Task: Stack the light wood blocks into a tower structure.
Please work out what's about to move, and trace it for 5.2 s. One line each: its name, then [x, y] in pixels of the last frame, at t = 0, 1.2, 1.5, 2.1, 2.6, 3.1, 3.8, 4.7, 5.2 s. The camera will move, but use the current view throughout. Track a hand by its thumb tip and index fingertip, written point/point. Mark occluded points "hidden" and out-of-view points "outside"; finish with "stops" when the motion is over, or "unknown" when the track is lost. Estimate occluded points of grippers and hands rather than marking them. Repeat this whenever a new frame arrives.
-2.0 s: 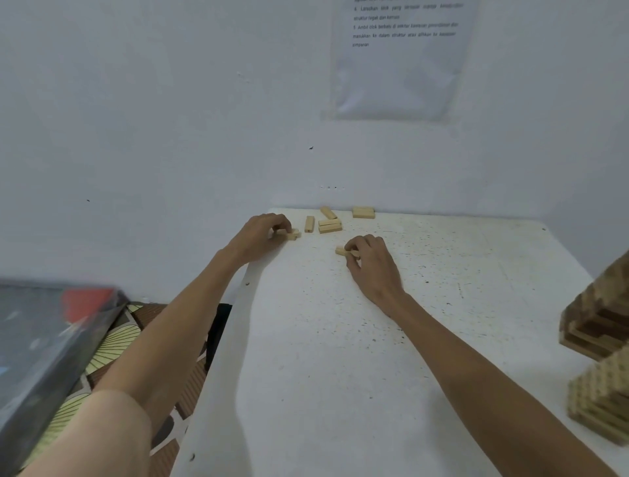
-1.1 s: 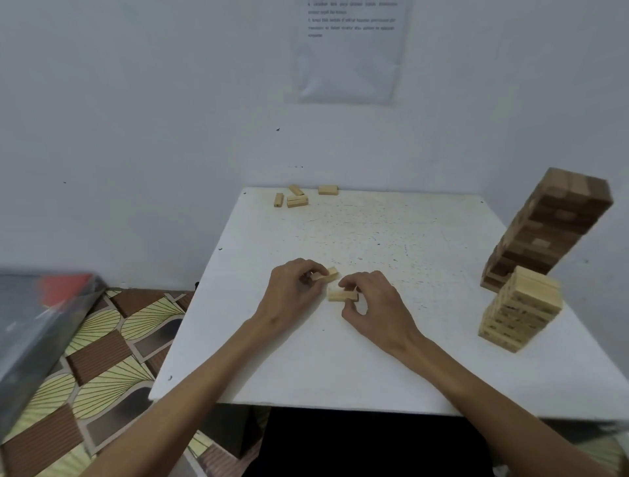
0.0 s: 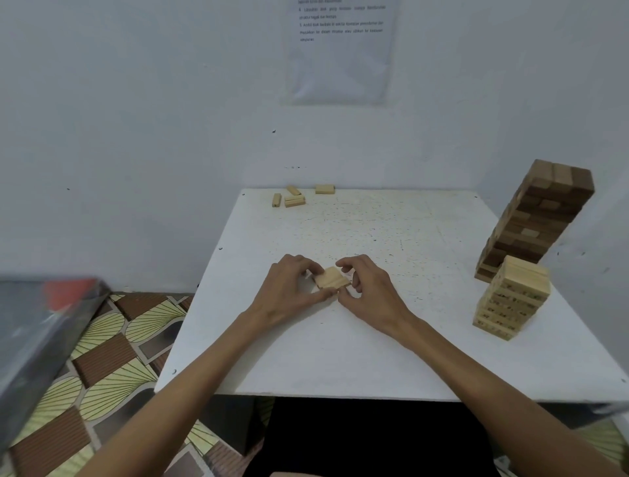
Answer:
pair of light wood blocks: [329, 277] [326, 280] [326, 280] [323, 279] [323, 281] [344, 252] [459, 237] [525, 263] [525, 264]
light wood block: [339, 283] [338, 280] [339, 280] [336, 280] [336, 281] [357, 254] [478, 241] [547, 271] [547, 272]
left hand: [334, 288]/[323, 277] [325, 290]/[324, 264] [326, 290]/[324, 265] [326, 293]/[327, 263] [324, 294]/[326, 268] [342, 264]/[346, 245] [458, 245]/[460, 231] [524, 276]/[532, 253] [524, 277]/[531, 254]
right hand: [342, 291]/[337, 267] [335, 294]/[335, 266] [334, 294]/[333, 269] [332, 294]/[331, 268] [332, 294]/[333, 269] [355, 263]/[354, 244] [470, 246]/[472, 229] [536, 280]/[555, 240] [536, 283]/[554, 244]

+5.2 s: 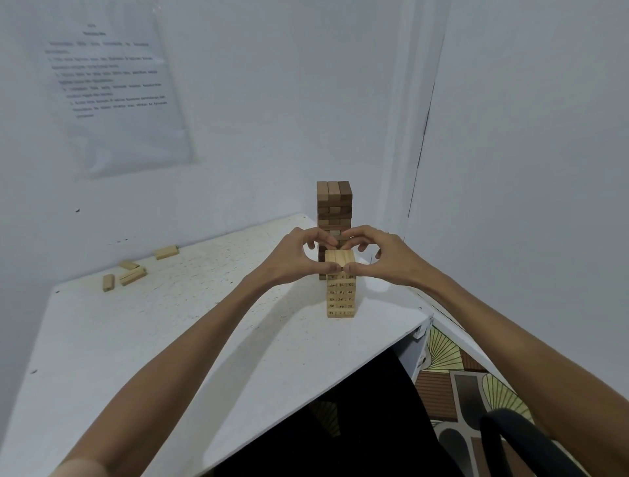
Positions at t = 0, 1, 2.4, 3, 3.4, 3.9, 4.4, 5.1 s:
light wood block: [108, 282] [108, 282] [108, 282] [105, 280] [109, 281] [121, 300] [161, 340] [191, 355]
pair of light wood blocks: [133, 275] [133, 275] [133, 275] [129, 275] [130, 277] [155, 295] [187, 341] [198, 363]
left hand: [338, 266]/[336, 248] [313, 244]/[317, 246] [128, 312]/[128, 303] [113, 283]/[108, 277] [109, 289]/[110, 288] [117, 312]/[121, 308] [159, 352]/[160, 352] [193, 372]/[183, 342]
right hand: [347, 267]/[346, 236] [343, 248]/[338, 237] [178, 301]/[172, 287] [147, 281]/[139, 269] [141, 280]/[139, 273] [159, 302]/[160, 290] [196, 349]/[192, 332] [206, 372]/[198, 338]

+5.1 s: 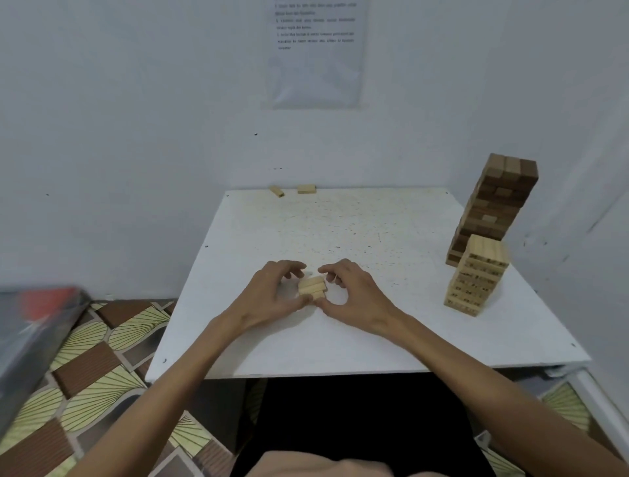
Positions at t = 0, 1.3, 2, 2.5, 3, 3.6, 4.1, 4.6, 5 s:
light wood block: [311, 281] [309, 279] [309, 279] [310, 279] [315, 264] [398, 217] [477, 226] [496, 237] [497, 239]
pair of light wood blocks: [313, 290] [310, 289] [309, 289] [310, 290] [315, 273] [398, 226] [476, 234] [495, 246] [496, 248]
left hand: [309, 296]/[306, 268] [306, 298]/[306, 274] [303, 298]/[303, 271] [301, 302]/[301, 287] [307, 286]/[307, 268] [384, 232]/[389, 214] [459, 239]/[461, 224] [474, 248]/[478, 235] [474, 250]/[479, 238]
right hand: [317, 300]/[318, 270] [318, 295]/[310, 275] [317, 295]/[311, 276] [318, 297]/[311, 273] [327, 283]/[322, 266] [407, 233]/[403, 218] [484, 246]/[482, 230] [503, 256]/[501, 240] [501, 260]/[502, 243]

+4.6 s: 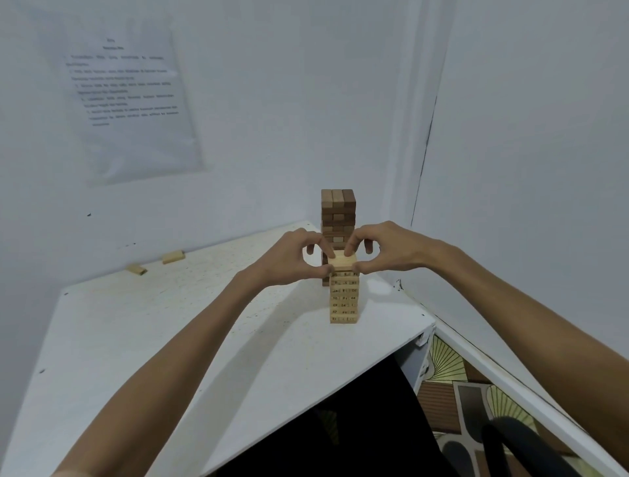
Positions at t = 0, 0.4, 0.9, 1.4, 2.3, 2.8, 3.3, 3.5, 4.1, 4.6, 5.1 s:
light wood block: [137, 269] [137, 269] [137, 269] [137, 269] [137, 269] [137, 269] [137, 269] [137, 269] [137, 269] [146, 276] [157, 318]
pair of light wood blocks: [173, 257] [173, 257] [173, 257] [173, 257] [173, 257] [173, 257] [173, 257] [173, 257] [172, 258] [174, 267] [186, 305]
left hand: [332, 268]/[332, 257] [333, 270]/[334, 259] [333, 271]/[332, 258] [333, 270]/[332, 259] [283, 261]/[284, 256] [189, 291]/[190, 286] [141, 290]/[135, 283] [133, 284]/[128, 276] [142, 276]/[137, 273] [152, 281]/[145, 280] [163, 330]/[158, 323]
right hand: [353, 267]/[348, 255] [354, 271]/[350, 257] [352, 271]/[348, 257] [353, 270]/[350, 256] [309, 264]/[305, 242] [224, 287]/[220, 267] [183, 276]/[182, 260] [178, 274]/[175, 257] [177, 262]/[176, 253] [177, 271]/[177, 262] [189, 312]/[189, 300]

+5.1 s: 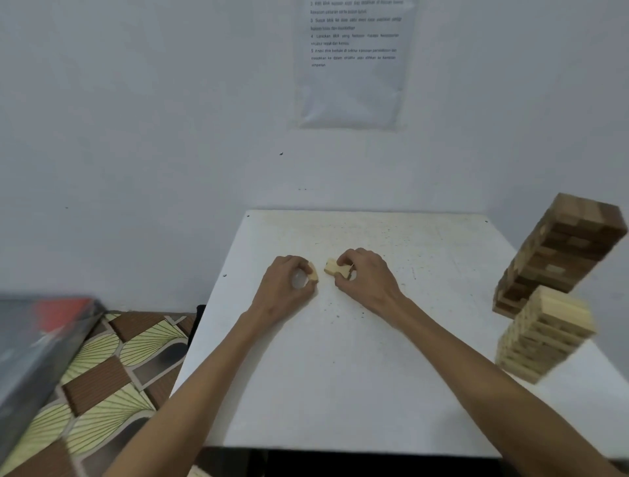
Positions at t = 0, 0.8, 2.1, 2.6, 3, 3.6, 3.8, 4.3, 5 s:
light wood block: [312, 271] [329, 333] [331, 335] [348, 299] [388, 267] [492, 265] [526, 274] [556, 295] [556, 295]
pair of light wood blocks: [337, 269] [349, 342] [347, 338] [364, 301] [405, 270] [515, 272] [552, 284] [586, 306] [585, 308]
left hand: [314, 285]/[311, 276] [324, 346]/[329, 335] [338, 352]/[336, 324] [354, 313]/[355, 297] [393, 280]/[392, 266] [500, 278]/[499, 261] [534, 288]/[533, 273] [566, 310]/[577, 284] [566, 312]/[577, 287]
right hand: [338, 276]/[341, 264] [360, 350]/[342, 330] [349, 353]/[345, 331] [364, 311]/[364, 294] [403, 280]/[405, 263] [513, 281]/[516, 265] [550, 294]/[550, 278] [582, 317]/[584, 290] [580, 319]/[582, 290]

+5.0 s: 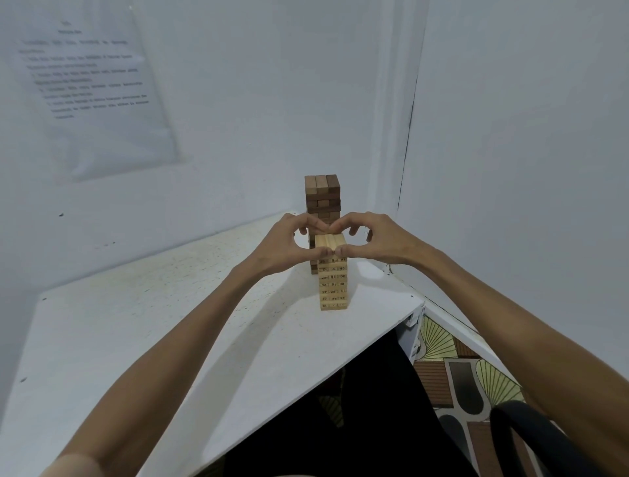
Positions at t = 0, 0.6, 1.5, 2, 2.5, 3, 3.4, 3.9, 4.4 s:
light wood block tower: [333, 277] [333, 277] [333, 277] [333, 272] [333, 273] [325, 277] [286, 282] [196, 295] [132, 294]
left hand: [330, 249]/[327, 230] [320, 235]/[319, 227] [324, 310]/[307, 269] [327, 307]/[314, 272] [328, 307]/[313, 272] [320, 312]/[299, 269] [285, 319]/[262, 277] [205, 334]/[175, 296] [148, 334]/[117, 302]
right hand: [337, 249]/[331, 231] [338, 250]/[336, 220] [345, 309]/[348, 270] [344, 306]/[347, 273] [343, 309]/[348, 272] [336, 313]/[342, 274] [300, 318]/[304, 277] [220, 330]/[221, 289] [163, 327]/[166, 290]

